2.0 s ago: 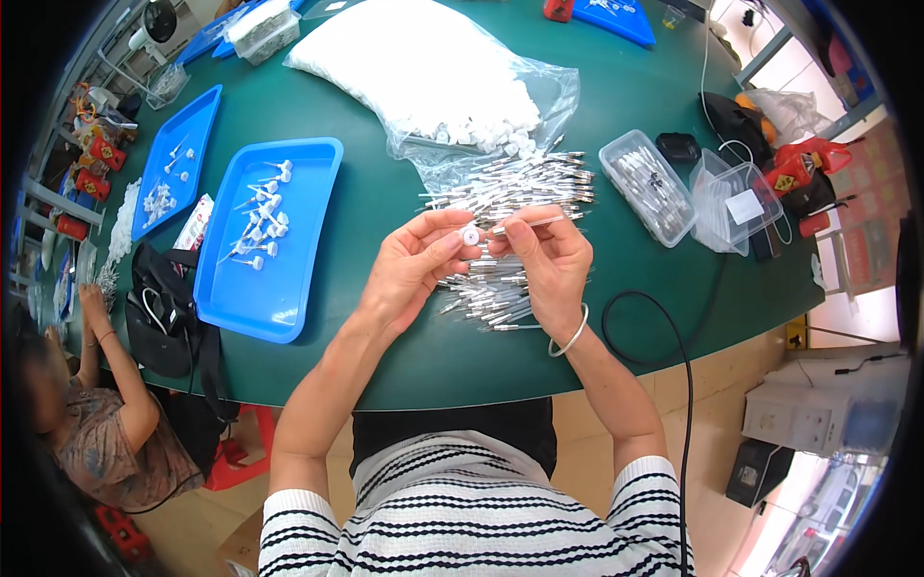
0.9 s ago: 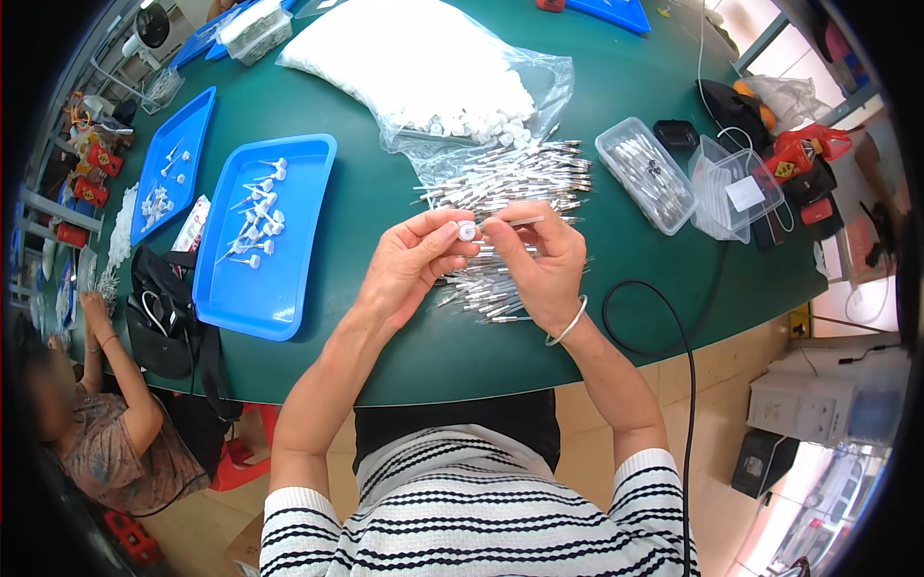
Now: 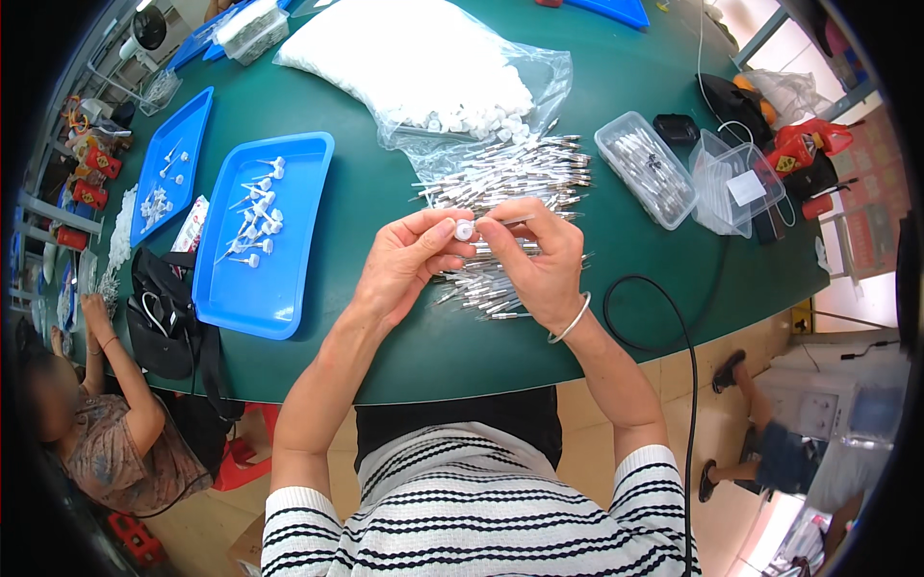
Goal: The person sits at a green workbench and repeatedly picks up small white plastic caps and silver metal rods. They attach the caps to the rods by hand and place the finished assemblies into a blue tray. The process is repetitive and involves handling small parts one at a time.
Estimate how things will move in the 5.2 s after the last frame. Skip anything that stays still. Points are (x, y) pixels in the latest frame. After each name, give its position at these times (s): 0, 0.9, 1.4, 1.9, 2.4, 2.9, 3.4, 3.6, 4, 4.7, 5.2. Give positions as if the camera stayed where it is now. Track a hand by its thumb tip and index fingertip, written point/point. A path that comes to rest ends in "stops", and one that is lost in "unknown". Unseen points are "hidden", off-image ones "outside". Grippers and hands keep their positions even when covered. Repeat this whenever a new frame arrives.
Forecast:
thin silver and white rod: (505, 224) (501, 220) (501, 223) (499, 222) (498, 226) (496, 226) (497, 226) (495, 225) (500, 226) (481, 233) (475, 234)
right hand: (483, 225)/(491, 218) (480, 225)/(485, 221) (483, 228)/(489, 224) (482, 230)/(489, 223) (480, 232)/(487, 227) (475, 233)/(488, 232) (472, 233)/(488, 234) (471, 235)/(485, 232) (479, 231)/(485, 222) (489, 239)/(490, 236) (483, 239)/(489, 237)

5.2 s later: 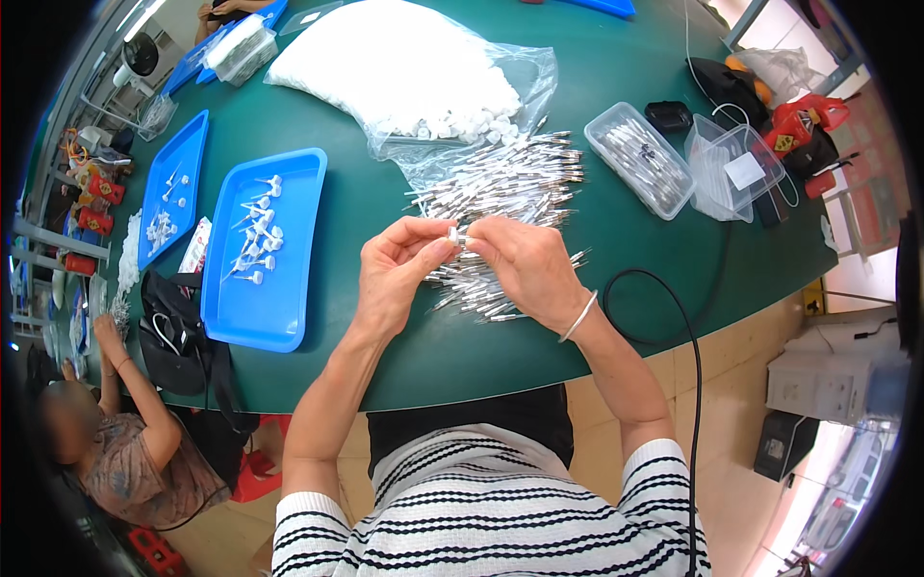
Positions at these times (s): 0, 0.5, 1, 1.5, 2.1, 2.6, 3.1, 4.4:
left hand: (446, 244)/(449, 226) (450, 250)/(451, 231) (460, 259)/(455, 236) (440, 248)/(440, 226) (441, 242)/(448, 233) (441, 237)/(443, 249) (443, 241)/(445, 253) (437, 236)/(450, 242)

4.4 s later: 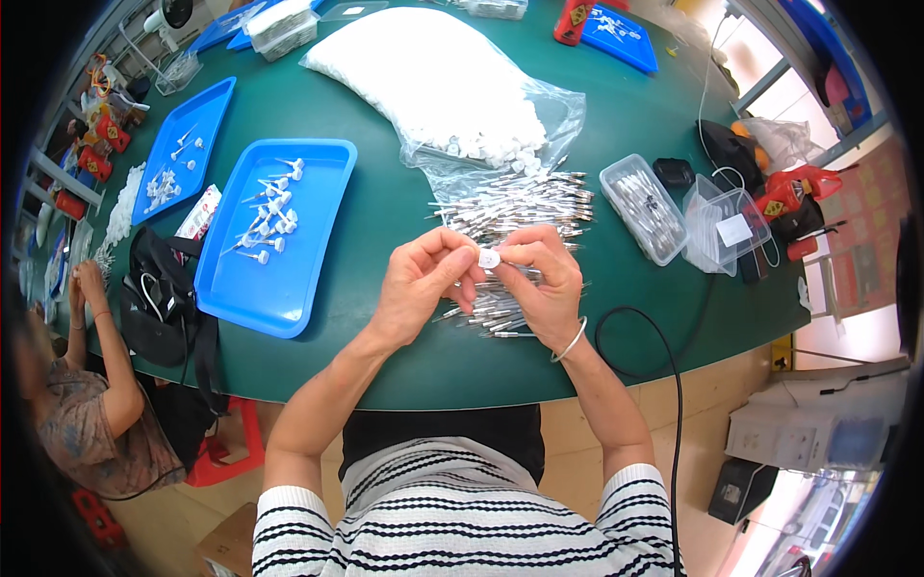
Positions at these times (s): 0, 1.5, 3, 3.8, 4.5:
white plastic cap: (488, 258) (481, 264) (298, 168) hidden hidden
thin silver and white rod: hidden hidden (518, 335) (505, 334) (532, 252)
left hand: (466, 248)/(475, 255) (464, 245)/(473, 264) (298, 181)/(287, 179) (485, 341)/(488, 327) (498, 259)/(497, 256)
right hand: (493, 269)/(499, 256) (487, 272)/(493, 260) (565, 320)/(562, 312) (521, 335)/(525, 329) (518, 263)/(513, 245)

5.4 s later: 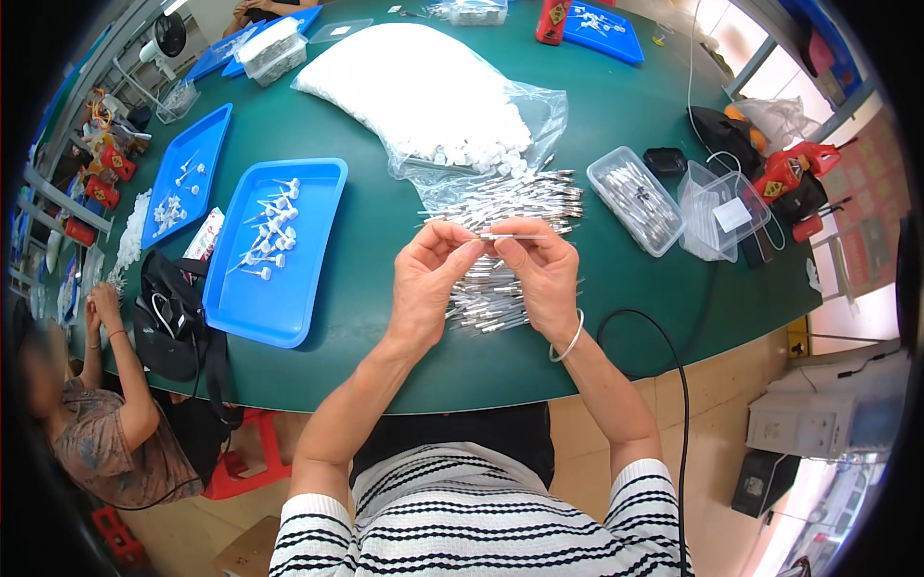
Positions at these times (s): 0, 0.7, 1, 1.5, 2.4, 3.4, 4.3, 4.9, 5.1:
thin silver and white rod: (510, 237) (510, 239) (509, 239) (508, 242) (507, 242) (520, 248) (561, 197) (490, 230) (490, 231)
white plastic cap: hidden hidden hidden hidden hidden hidden (455, 170) (453, 245) (453, 246)
left hand: (475, 245)/(471, 239) (475, 248)/(473, 245) (477, 251)/(474, 248) (475, 249)/(471, 244) (472, 252)/(467, 249) (460, 234)/(464, 241) (456, 178)/(449, 168) (452, 253)/(453, 230) (447, 252)/(457, 228)
right hand: (500, 244)/(496, 229) (501, 247)/(499, 231) (503, 245)/(499, 231) (499, 249)/(496, 235) (500, 250)/(498, 234) (501, 253)/(497, 238) (555, 196)/(542, 192) (480, 237)/(473, 230) (482, 237)/(473, 230)

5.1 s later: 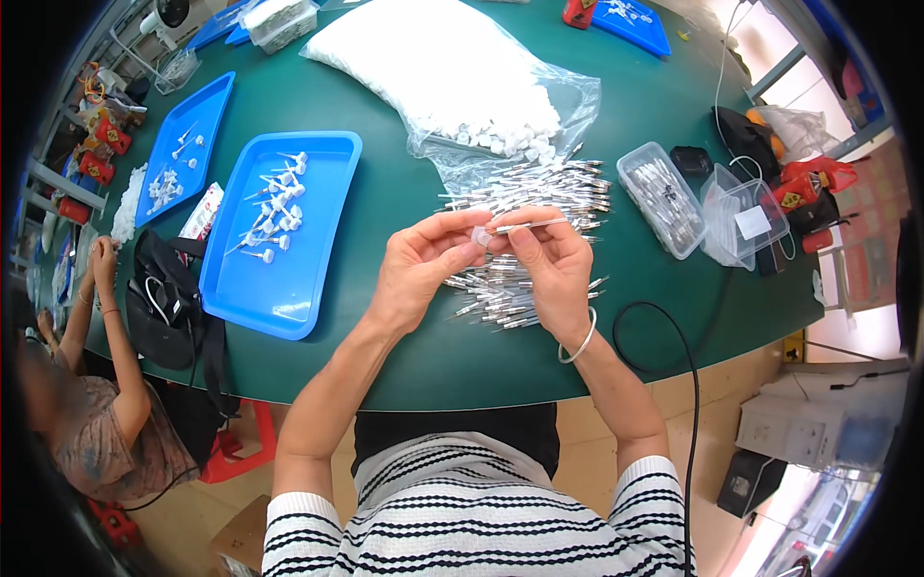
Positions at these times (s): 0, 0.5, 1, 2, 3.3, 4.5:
right hand: (516, 230)/(505, 221) (519, 236)/(508, 225) (523, 237)/(516, 225) (510, 241)/(510, 233) (501, 244)/(508, 235) (500, 245)/(504, 240)

